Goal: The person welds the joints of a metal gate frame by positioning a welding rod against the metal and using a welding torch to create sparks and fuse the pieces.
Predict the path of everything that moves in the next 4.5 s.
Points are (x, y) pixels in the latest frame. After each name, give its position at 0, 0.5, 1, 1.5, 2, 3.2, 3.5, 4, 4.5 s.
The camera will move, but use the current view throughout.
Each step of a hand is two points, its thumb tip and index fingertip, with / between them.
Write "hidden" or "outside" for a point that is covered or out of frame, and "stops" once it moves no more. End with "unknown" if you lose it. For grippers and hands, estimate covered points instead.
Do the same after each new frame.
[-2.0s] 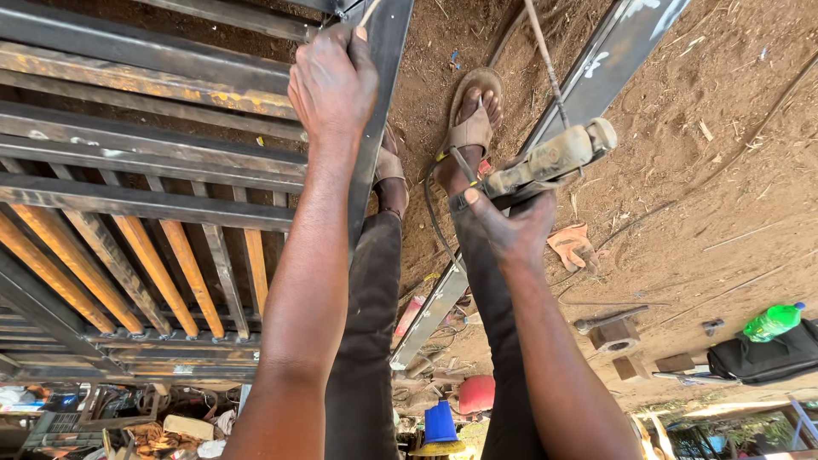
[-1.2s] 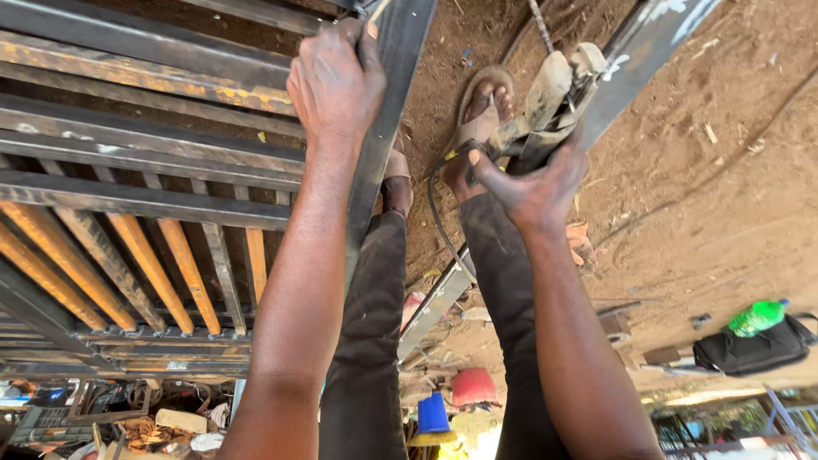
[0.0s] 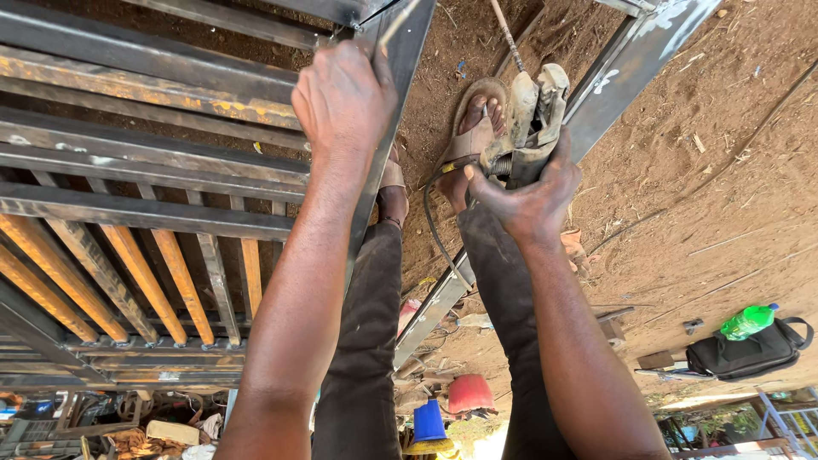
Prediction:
welding electrode holder with electrode: (532, 124) (544, 118) (574, 124) (586, 114) (662, 138) (660, 131) (658, 131) (648, 122) (641, 137)
thin bent metal filler rod: (396, 23) (367, 12) (381, 23) (359, 20) outside outside outside stops
left hand: (375, 45)/(368, 60) (342, 34)/(329, 42) (373, 64)/(381, 79) (340, 62)/(332, 78) (460, 35)/(470, 26) outside outside (408, 20)/(402, 28) (422, 18)/(397, 29)
right hand: (471, 166)/(539, 116) (477, 159)/(559, 114) (499, 155)/(569, 119) (502, 148)/(593, 117) (599, 133)/(689, 131) (585, 129)/(690, 132) (586, 128)/(685, 127) (570, 123)/(672, 134) (571, 135)/(669, 137)

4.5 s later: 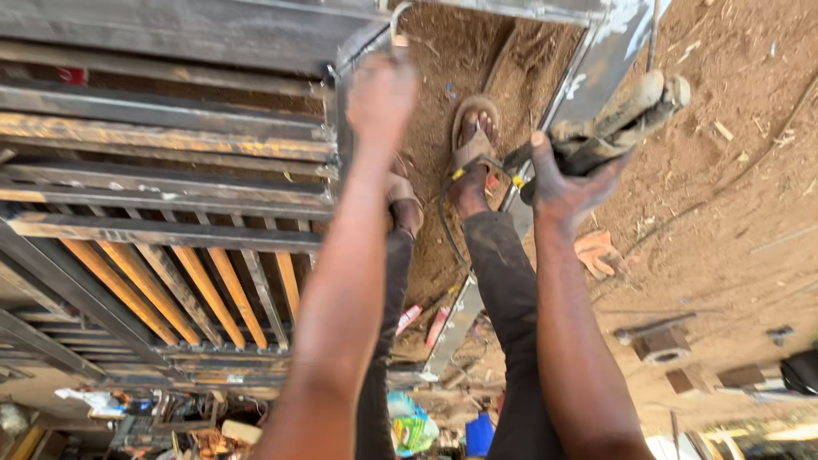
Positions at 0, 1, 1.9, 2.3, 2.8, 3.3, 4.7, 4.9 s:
welding electrode holder with electrode: (603, 133) (556, 135) outside (652, 140) (697, 117) (697, 104) outside outside
thin bent metal filler rod: (395, 26) hidden (409, 17) outside (384, 15) outside (444, 41) (445, 35)
left hand: (398, 54)/(382, 64) (376, 55)/(367, 63) (381, 42)/(380, 38) (344, 24)/(334, 24) (371, 56)/(371, 62) (438, 19)/(443, 45) (490, 36)/(498, 24) (486, 17)/(492, 4)
right hand: (535, 137)/(635, 130) (558, 122)/(558, 103) (732, 233)/outside (601, 179)/(642, 126) (647, 151)/(685, 107) (642, 140)/(695, 83) outside outside

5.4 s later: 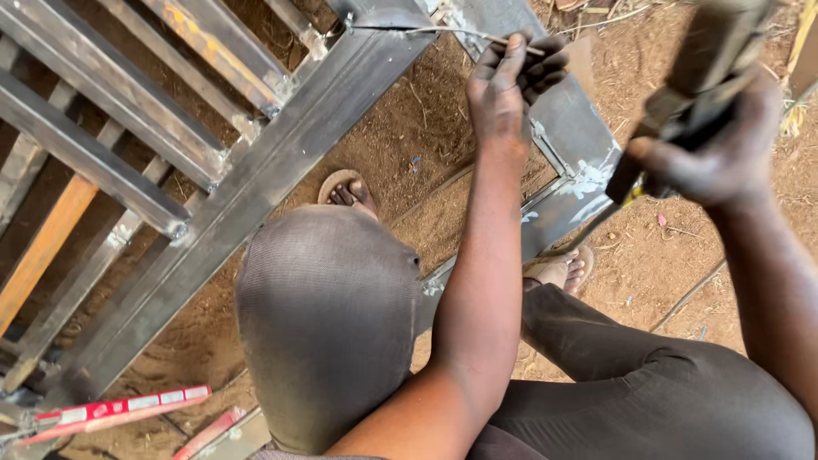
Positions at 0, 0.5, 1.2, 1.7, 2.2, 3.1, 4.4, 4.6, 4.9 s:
welding electrode holder with electrode: (690, 102) (654, 78) (604, 63) (619, 62) (654, 68) (615, 56) (645, 90) (639, 106) (667, 98)
thin bent metal filler rod: (476, 34) (479, 17) (492, 3) outside outside outside (477, 19) (501, 18) (490, 20)
left hand: (516, 34)/(531, 33) (527, 25)/(540, 30) (538, 5)/(551, 5) (528, 0)/(542, 2) outside (473, 5)/(502, 9) (495, 59)/(505, 89) (530, 46)/(537, 68) (526, 38)/(537, 49)
right hand: (642, 136)/(684, 77) (608, 111)/(660, 44) (559, 61)/(602, 16) (565, 57)/(608, 23) (603, 21)/(638, 33) (566, 12)/(586, 27) (593, 95)/(672, 11) (599, 115)/(667, 34) (653, 61)/(681, 58)

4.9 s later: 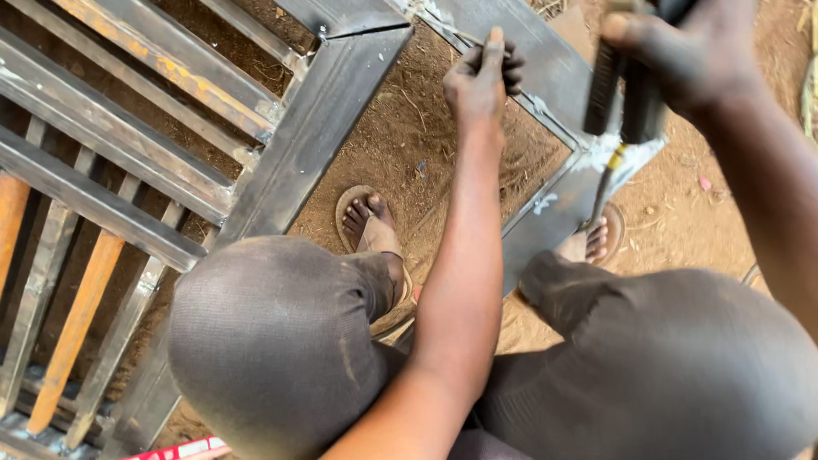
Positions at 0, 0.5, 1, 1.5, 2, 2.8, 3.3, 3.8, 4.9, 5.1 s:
welding electrode holder with electrode: (636, 64) outside outside outside outside outside outside outside outside (698, 3)
thin bent metal filler rod: (460, 34) (478, 35) (478, 56) (479, 41) (480, 51) (482, 54) (521, 20) (504, 31) (489, 60) (486, 79)
left hand: (497, 42)/(510, 49) (524, 13)/(538, 21) (513, 38)/(535, 42) (513, 14)/(532, 20) (519, 34)/(539, 37) (519, 45)/(541, 43) outside (554, 10)/outside (532, 47)/(554, 41) (523, 73)/(542, 71)
right hand: (612, 34)/(641, 25) (667, 4)/outside outside (712, 5)/outside outside outside outside outside (681, 26)/outside (676, 85)/outside

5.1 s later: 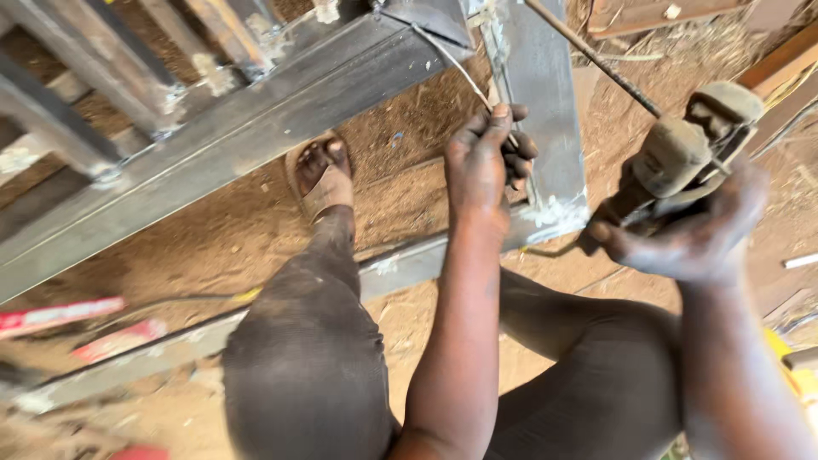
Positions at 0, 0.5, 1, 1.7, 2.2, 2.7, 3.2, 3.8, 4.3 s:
welding electrode holder with electrode: (675, 172) (571, 195) (495, 184) (464, 163) (461, 165) (463, 165) (463, 165) (457, 165) (457, 169)
thin bent metal filler rod: (468, 79) (401, 44) outside outside outside outside stops
left hand: (505, 103)/(524, 112) (383, 86)/(369, 91) outside outside outside outside outside stops
right hand: (606, 223)/(690, 141) (506, 214)/(569, 192) (429, 196)/(515, 179) (405, 179)/(472, 154) (410, 179)/(469, 156) (410, 182)/(468, 158) (412, 180)/(470, 156) (409, 186)/(466, 158) (411, 184)/(466, 163)

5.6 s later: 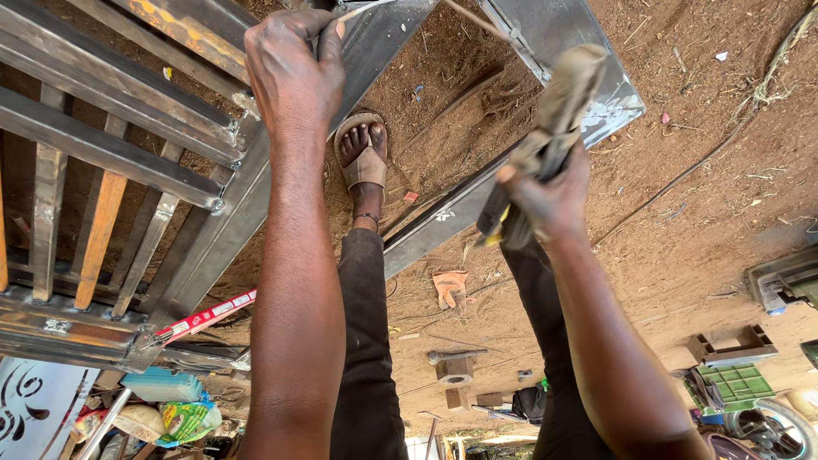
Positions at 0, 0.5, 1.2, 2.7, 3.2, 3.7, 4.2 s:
welding electrode holder with electrode: (543, 147) (545, 152) (503, 144) (517, 143) (527, 146) (518, 146) (516, 147)
thin bent metal filler rod: (355, 13) (349, 16) (350, 11) (354, 21) (381, 24) (373, 15) (373, 17)
left hand: (336, 26)/(326, 19) (323, 27)/(316, 21) (328, 28)/(319, 21) (331, 36)/(325, 35) (364, 58)/(356, 54) (352, 44)/(346, 43) (348, 45)/(347, 42)
right hand: (503, 170)/(540, 131) (531, 153)/(528, 137) (472, 175)/(514, 135) (478, 172)/(538, 129) (484, 173)/(531, 138) (479, 178)/(527, 136) (477, 178)/(525, 135)

